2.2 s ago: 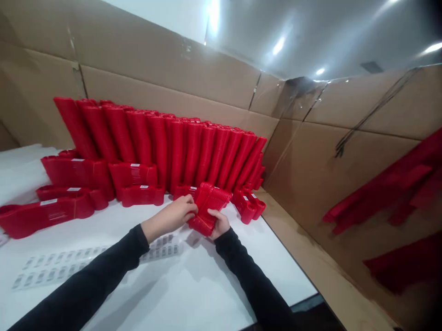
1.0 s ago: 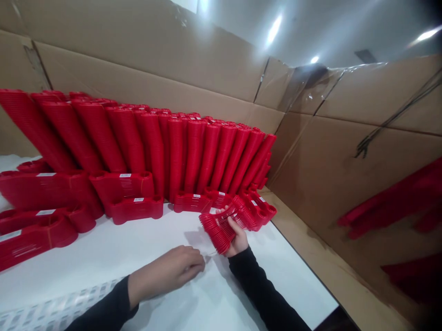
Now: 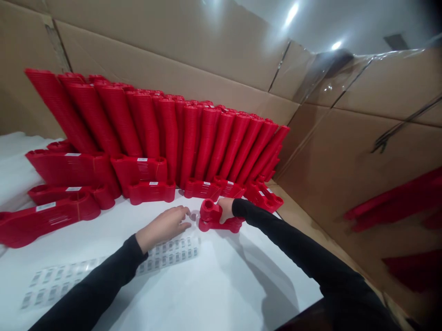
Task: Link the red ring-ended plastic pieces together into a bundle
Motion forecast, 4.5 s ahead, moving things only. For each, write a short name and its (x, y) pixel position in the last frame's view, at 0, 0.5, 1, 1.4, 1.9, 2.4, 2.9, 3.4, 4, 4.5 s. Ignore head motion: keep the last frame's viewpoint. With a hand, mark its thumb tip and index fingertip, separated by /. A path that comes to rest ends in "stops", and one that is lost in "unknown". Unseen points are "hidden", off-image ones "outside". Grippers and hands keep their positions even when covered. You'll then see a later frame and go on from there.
bundle of red ring-ended plastic pieces: (223, 217) (217, 221) (218, 226) (212, 220) (205, 211) (206, 210) (206, 212) (213, 204) (190, 234) (183, 235)
left hand: (191, 222)/(191, 218) (203, 230)/(197, 228) (206, 229)/(202, 221) (201, 223)/(198, 218) (194, 218)/(190, 213) stops

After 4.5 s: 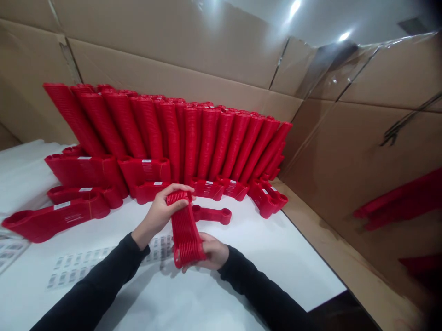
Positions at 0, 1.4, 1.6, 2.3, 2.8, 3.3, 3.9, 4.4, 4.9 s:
bundle of red ring-ended plastic pieces: (185, 230) (201, 221) (200, 221) (200, 220) (199, 222) (204, 223) (199, 231) (200, 234) (202, 234)
sheet of barcode stickers: (113, 259) (113, 259) (113, 259) (113, 259) (113, 259) (113, 259) (124, 240) (135, 240) (135, 240)
left hand: (190, 199)/(190, 192) (199, 223)/(197, 229) (200, 219)/(197, 225) (203, 221)/(200, 224) (193, 204)/(189, 198) (185, 222)/(186, 233) (188, 227)/(187, 232) (201, 221)/(202, 227) (201, 222)/(200, 226)
right hand: (197, 252)/(178, 244) (205, 238)/(202, 232) (205, 237)/(202, 231) (205, 236)/(202, 231) (205, 240)/(200, 234) (213, 232)/(203, 220) (210, 239)/(202, 232) (208, 241)/(202, 233) (206, 240)/(201, 233)

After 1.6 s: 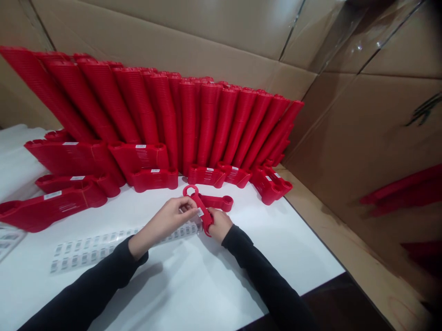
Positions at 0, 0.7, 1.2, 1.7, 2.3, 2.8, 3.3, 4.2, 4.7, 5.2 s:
bundle of red ring-ended plastic pieces: (200, 209) (200, 208) (199, 210) (204, 212) (199, 219) (200, 222) (202, 222) (198, 217) (197, 222) (196, 223)
sheet of barcode stickers: (119, 245) (119, 245) (119, 245) (119, 245) (119, 231) (130, 231) (130, 231) (130, 231) (122, 231) (123, 231)
left hand: (200, 208)/(197, 214) (202, 210)/(200, 213) (191, 193)/(187, 186) (184, 211)/(185, 222) (187, 215)/(187, 220) (201, 210)/(202, 216) (201, 211)/(200, 215) (186, 194)/(186, 191) (182, 214)/(188, 219) (179, 225)/(185, 224)
right hand: (205, 224)/(202, 219) (205, 224)/(202, 219) (205, 228)/(200, 222) (214, 220)/(203, 208) (211, 227)/(203, 219) (209, 228)/(203, 220) (207, 228)/(201, 220) (211, 224)/(201, 214) (210, 226)/(201, 213) (210, 228)/(202, 218)

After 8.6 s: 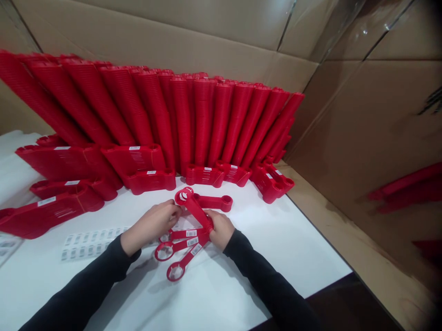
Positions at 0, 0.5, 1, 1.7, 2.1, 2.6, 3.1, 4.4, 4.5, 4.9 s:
bundle of red ring-ended plastic pieces: (194, 234) (195, 234) (195, 235) (194, 233) (196, 225) (191, 237) (192, 238) (191, 242) (191, 240) (191, 234)
sheet of barcode stickers: (117, 237) (125, 236) (125, 236) (125, 236) (125, 236) (106, 238) (111, 237) (127, 235) stops
left hand: (175, 217)/(177, 222) (195, 215)/(192, 219) (196, 212)/(195, 217) (180, 195)/(185, 190) (177, 205)/(178, 204) (174, 210)/(175, 218) (176, 220)/(175, 225) (189, 204)/(186, 206) (187, 200)/(185, 198) (178, 199)/(180, 193)

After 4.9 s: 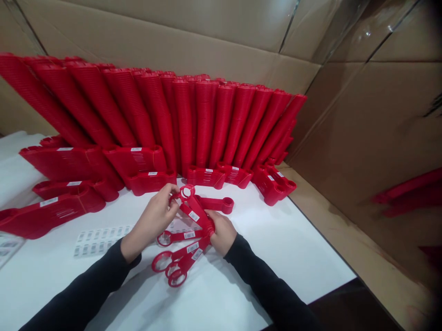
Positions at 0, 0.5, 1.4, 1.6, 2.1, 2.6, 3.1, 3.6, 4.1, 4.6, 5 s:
bundle of red ring-ended plastic pieces: (192, 236) (194, 235) (190, 242) (190, 243) (190, 243) (190, 244) (188, 246) (190, 239) (193, 231) (187, 244) (187, 242)
sheet of barcode stickers: (124, 236) (124, 236) (103, 234) (125, 234) (125, 234) (125, 234) (125, 234) (125, 234) (125, 234) (107, 232) (103, 223)
left hand: (179, 201)/(181, 195) (171, 222)/(185, 222) (181, 217)/(180, 221) (194, 216)/(192, 221) (195, 216)/(194, 221) (194, 216)/(193, 222) (189, 205)/(186, 204) (179, 195)/(179, 189) (178, 211)/(179, 217) (169, 218)/(167, 226) (174, 216)/(172, 221)
right hand: (206, 227)/(198, 213) (207, 228)/(199, 213) (203, 232)/(196, 221) (202, 230)/(195, 219) (203, 230)/(195, 219) (203, 230)/(195, 220) (201, 234)/(191, 221) (203, 227)/(196, 212) (207, 225)/(199, 208) (199, 234)/(192, 221) (201, 232)/(194, 221)

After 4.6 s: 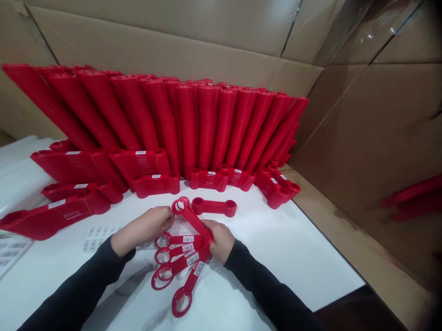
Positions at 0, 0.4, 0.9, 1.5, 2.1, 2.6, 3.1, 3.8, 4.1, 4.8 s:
sheet of barcode stickers: (112, 234) (109, 225) (136, 229) (136, 229) (136, 229) (136, 229) (115, 226) (135, 222) stops
left hand: (171, 221)/(170, 229) (177, 219)/(174, 224) (196, 217)/(195, 223) (196, 215)/(196, 218) (177, 200)/(183, 197) (166, 215)/(169, 218) (162, 222)/(168, 223) (190, 218)/(185, 222) (195, 222)/(192, 225) (195, 217)/(193, 217)

